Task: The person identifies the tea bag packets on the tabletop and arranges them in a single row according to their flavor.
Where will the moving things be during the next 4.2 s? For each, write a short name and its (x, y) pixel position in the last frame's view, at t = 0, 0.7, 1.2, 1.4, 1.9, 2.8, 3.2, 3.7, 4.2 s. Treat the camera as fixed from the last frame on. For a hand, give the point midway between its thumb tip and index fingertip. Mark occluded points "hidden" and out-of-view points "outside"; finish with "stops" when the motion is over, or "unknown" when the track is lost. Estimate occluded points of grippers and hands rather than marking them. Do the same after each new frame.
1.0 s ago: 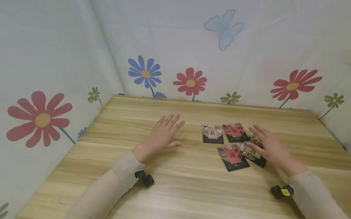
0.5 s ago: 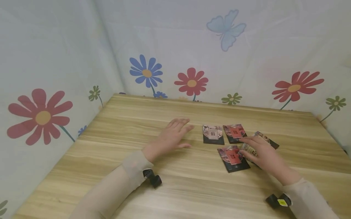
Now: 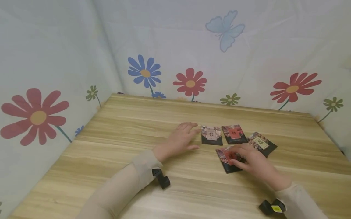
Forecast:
pink and black tea bag packet: (212, 135) (212, 136) (212, 135) (211, 136) (210, 136) (209, 137) (207, 139) (204, 141) (200, 144)
left hand: (196, 138) (208, 139) (209, 141) (208, 141) (208, 141) (206, 141) (204, 143) (201, 145) (196, 149)
right hand: (224, 155) (221, 158) stops

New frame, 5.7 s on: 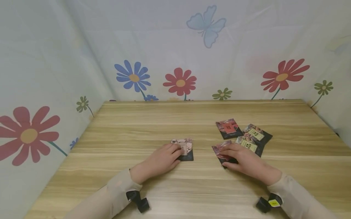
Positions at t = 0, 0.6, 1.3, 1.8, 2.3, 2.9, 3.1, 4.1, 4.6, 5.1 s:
pink and black tea bag packet: (182, 150) (175, 152) (171, 151) stops
red and black tea bag packet: (227, 154) (228, 154) (227, 154) (227, 153) (224, 153) (220, 152) (217, 152) (204, 151) (200, 151) (196, 151)
left hand: (179, 155) (172, 157) (168, 157) stops
right hand: (217, 157) (217, 157) (216, 157) (216, 157) (215, 157) (209, 156) (207, 156) (194, 156) (189, 155) (185, 155)

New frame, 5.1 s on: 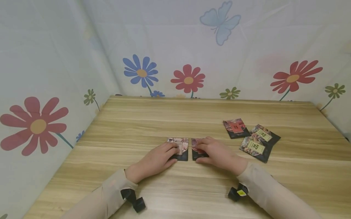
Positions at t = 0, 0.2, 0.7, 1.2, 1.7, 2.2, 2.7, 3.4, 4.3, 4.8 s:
red and black tea bag packet: (236, 128) (236, 128) (236, 128) (236, 128) (236, 128) (236, 128) (235, 129) (231, 130) (226, 134) (225, 137)
right hand: (192, 153) (191, 153) (188, 153) (188, 154) (193, 147) (215, 135) (227, 131) (221, 132) (217, 137) (217, 140)

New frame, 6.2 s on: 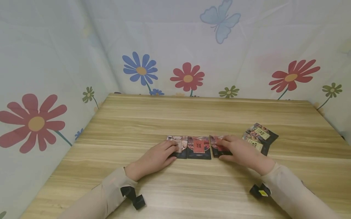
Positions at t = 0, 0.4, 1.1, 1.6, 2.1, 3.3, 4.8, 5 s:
yellow and black tea bag packet: (255, 145) (255, 145) (255, 145) (255, 145) (254, 146) (248, 147) (245, 147) (245, 147)
right hand: (213, 148) (213, 149) (223, 142) (243, 145) (250, 149) (241, 149) (235, 148) (235, 148)

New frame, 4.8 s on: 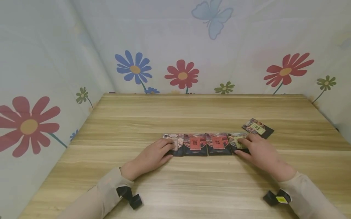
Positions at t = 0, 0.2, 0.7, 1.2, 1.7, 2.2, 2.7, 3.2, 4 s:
yellow and black tea bag packet: (258, 130) (258, 130) (258, 130) (256, 129) (256, 129) (258, 133) (262, 141) (262, 145) (261, 145)
right hand: (232, 145) (232, 145) (238, 138) (250, 131) (248, 129) (250, 132) (251, 140) (250, 142) (249, 142)

